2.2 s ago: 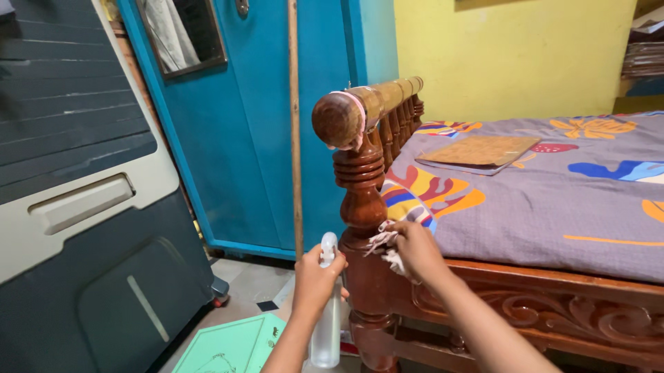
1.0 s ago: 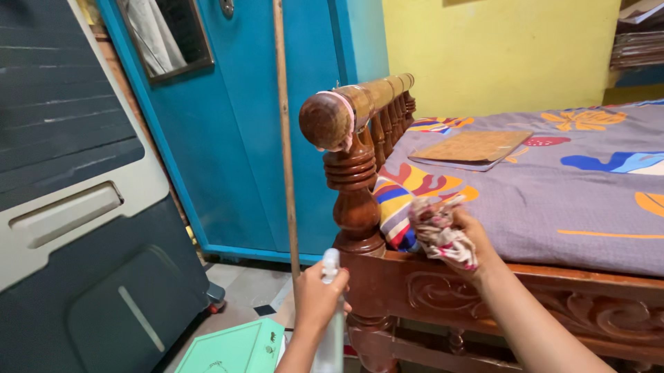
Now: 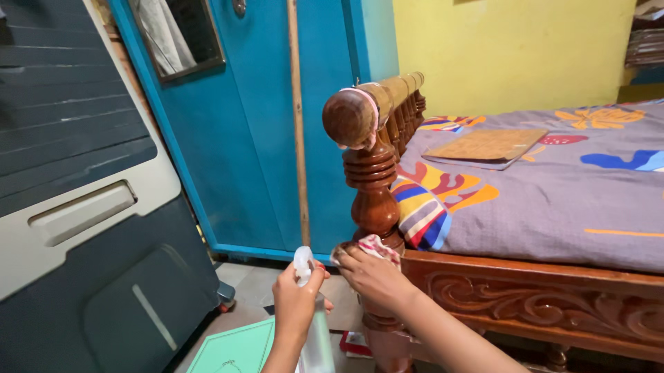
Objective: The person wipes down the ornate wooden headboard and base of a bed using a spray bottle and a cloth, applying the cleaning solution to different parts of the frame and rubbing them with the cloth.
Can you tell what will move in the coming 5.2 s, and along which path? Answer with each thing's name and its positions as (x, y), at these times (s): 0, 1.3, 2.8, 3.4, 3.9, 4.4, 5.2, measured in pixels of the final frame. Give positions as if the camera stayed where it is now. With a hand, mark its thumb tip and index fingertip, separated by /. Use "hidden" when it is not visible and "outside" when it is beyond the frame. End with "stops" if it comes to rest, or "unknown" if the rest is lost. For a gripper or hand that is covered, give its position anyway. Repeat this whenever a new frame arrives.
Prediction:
clear plastic spray bottle: (314, 323) (333, 259) (322, 275) (315, 264) (339, 244) (343, 249) (351, 260)
red and white cloth: (372, 252) (408, 248) (380, 173) (418, 182) (382, 173) (403, 166) (396, 229)
left hand: (320, 269)/(323, 269) (346, 206)/(346, 206) (337, 223)/(336, 221) (328, 209)/(327, 206) (349, 190)/(348, 193) (355, 194)/(354, 196) (363, 206)/(363, 204)
right hand: (355, 276)/(347, 262) (398, 272)/(376, 241) (349, 198)/(352, 195) (407, 217)/(392, 208) (390, 179)/(377, 146) (375, 200)/(356, 178) (402, 227)/(392, 197)

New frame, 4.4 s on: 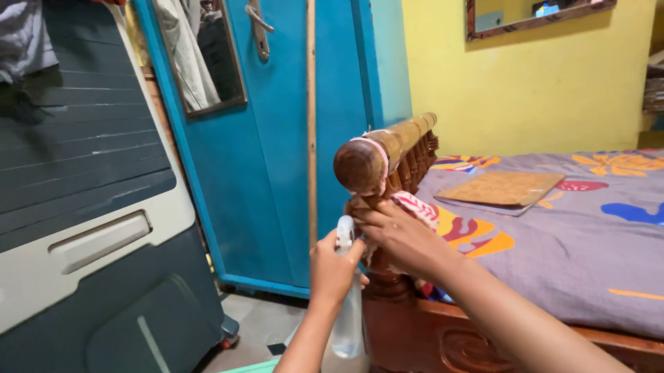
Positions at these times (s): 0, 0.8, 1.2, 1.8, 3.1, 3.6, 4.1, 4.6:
clear plastic spray bottle: (349, 295) (356, 306) (363, 322) (368, 346) (357, 353) (362, 357) (359, 366) (345, 352)
red and white cloth: (410, 212) (404, 272) (406, 286) (418, 303) (405, 297) (415, 305) (421, 330) (414, 301)
left hand: (362, 239)/(361, 240) (369, 252)/(370, 249) (376, 267)/(376, 266) (379, 290)/(380, 290) (354, 296)/(353, 294) (367, 303)/(365, 301) (362, 309)/(362, 307) (353, 294)/(354, 297)
right hand: (382, 244)/(363, 222) (410, 270)/(399, 239) (413, 290)/(403, 252) (423, 297)/(411, 286) (404, 328)/(371, 299) (417, 310)/(399, 288) (415, 368)/(393, 349) (402, 328)/(378, 293)

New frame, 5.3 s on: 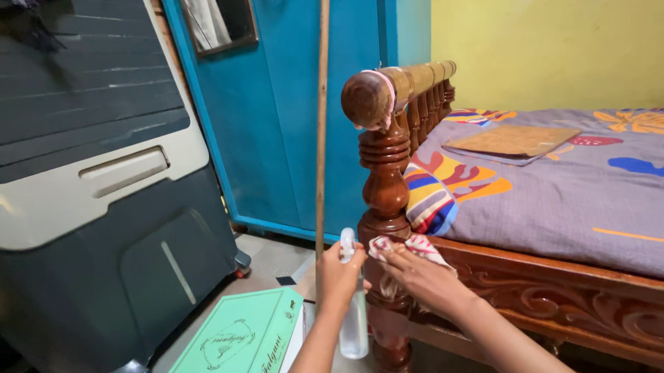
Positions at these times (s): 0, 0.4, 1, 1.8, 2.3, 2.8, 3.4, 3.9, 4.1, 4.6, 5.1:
clear plastic spray bottle: (353, 300) (353, 316) (359, 317) (351, 328) (351, 326) (351, 324) (353, 327) (356, 331) (353, 329) (347, 298) (347, 295)
red and white cloth: (412, 252) (415, 278) (419, 277) (407, 278) (405, 242) (396, 255) (404, 244) (407, 256) (402, 253) (407, 243) (397, 233)
left hand: (361, 251)/(363, 251) (366, 266)/(366, 267) (373, 272)/(373, 276) (362, 284)/(362, 283) (361, 280)/(361, 279) (361, 278)/(361, 276) (365, 284)/(366, 283) (366, 288)/(367, 286) (366, 287)/(365, 284) (360, 257)/(358, 255) (359, 252)/(357, 252)
right hand: (407, 279)/(381, 255) (416, 320)/(393, 299) (405, 318)/(390, 287) (398, 308)/(381, 282) (402, 273)/(386, 247) (383, 285)/(364, 255) (393, 271)/(378, 244) (400, 284)/(379, 257) (398, 283)/(380, 259) (393, 267)/(381, 239) (380, 257)/(368, 235)

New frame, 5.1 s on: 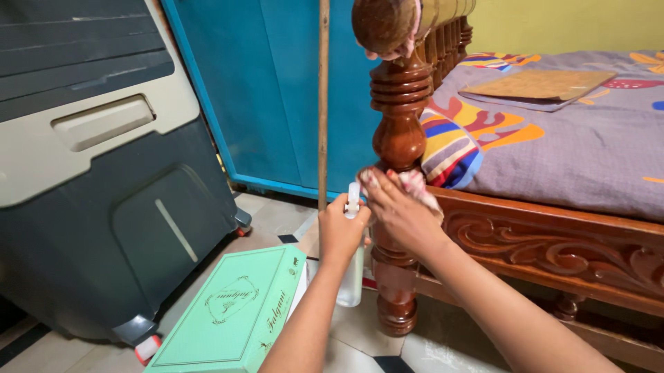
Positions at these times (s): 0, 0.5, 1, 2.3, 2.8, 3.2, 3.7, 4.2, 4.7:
clear plastic spray bottle: (353, 252) (351, 255) (354, 251) (349, 254) (359, 249) (366, 244) (370, 242) stops
red and white cloth: (407, 188) (413, 205) (411, 216) (418, 205) (432, 184) (438, 193) (428, 180) (430, 182) (430, 186)
left hand: (366, 208)/(363, 207) (365, 214)/(363, 211) (367, 206)/(365, 203) (362, 208)/(361, 206) (374, 204)/(373, 201) (384, 198)/(380, 201) (386, 192)/(385, 191) (385, 196)/(385, 194) (390, 192)/(390, 190)
right hand: (387, 213)/(375, 190) (399, 231)/(386, 205) (405, 250)/(396, 236) (422, 237)/(397, 214) (418, 209)/(404, 175) (428, 220)/(405, 190) (396, 205)/(378, 177) (407, 217)/(393, 174) (418, 190)/(414, 167)

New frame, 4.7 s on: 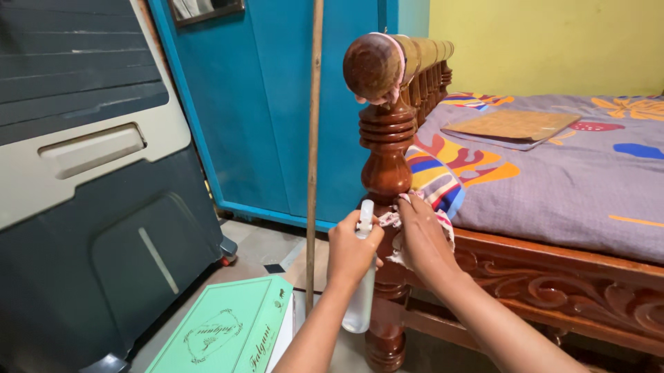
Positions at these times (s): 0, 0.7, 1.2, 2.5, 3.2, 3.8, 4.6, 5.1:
clear plastic spray bottle: (361, 274) (361, 273) (357, 286) (349, 308) (336, 311) (341, 309) (358, 293) (360, 288)
red and white cloth: (417, 220) (419, 232) (423, 225) (401, 255) (398, 266) (392, 219) (404, 210) (441, 232)
left hand: (379, 225)/(379, 223) (378, 226)/(376, 222) (376, 237)/(374, 237) (370, 264)/(369, 264) (355, 267)/(354, 267) (358, 267)/(359, 265) (377, 243)/(376, 248) (377, 242)/(377, 243)
right hand: (406, 223)/(401, 200) (425, 224)/(407, 201) (411, 248)/(390, 228) (406, 298)/(396, 283) (392, 304)/(371, 273) (393, 220)/(385, 202) (409, 229)/(393, 196) (447, 242)/(442, 225)

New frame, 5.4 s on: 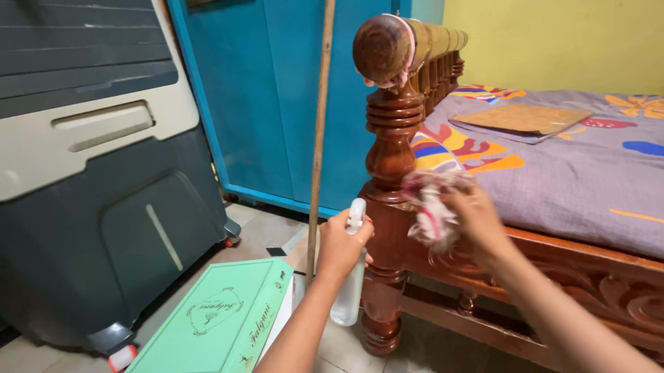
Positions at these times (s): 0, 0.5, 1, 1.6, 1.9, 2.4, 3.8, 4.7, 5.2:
clear plastic spray bottle: (351, 269) (344, 288) (339, 307) (354, 326) (360, 332) (366, 337) (351, 306) (350, 321) (345, 326)
red and white cloth: (434, 207) (411, 198) (392, 273) (414, 190) (416, 189) (416, 190) (386, 275) (385, 278) (375, 278)
left hand: (370, 224)/(370, 225) (360, 245)/(362, 245) (355, 264)/(357, 264) (370, 287)/(369, 291) (375, 300)/(372, 305) (385, 307)/(378, 313) (362, 267)/(361, 269) (364, 285)/(360, 285) (357, 288)/(355, 288)
right hand: (442, 203)/(435, 193) (410, 243)/(400, 213) (411, 305)/(391, 289) (422, 230)/(401, 199) (422, 226)/(402, 200) (406, 222)/(404, 196) (412, 305)/(391, 291) (402, 305)/(390, 289) (394, 306)/(379, 290)

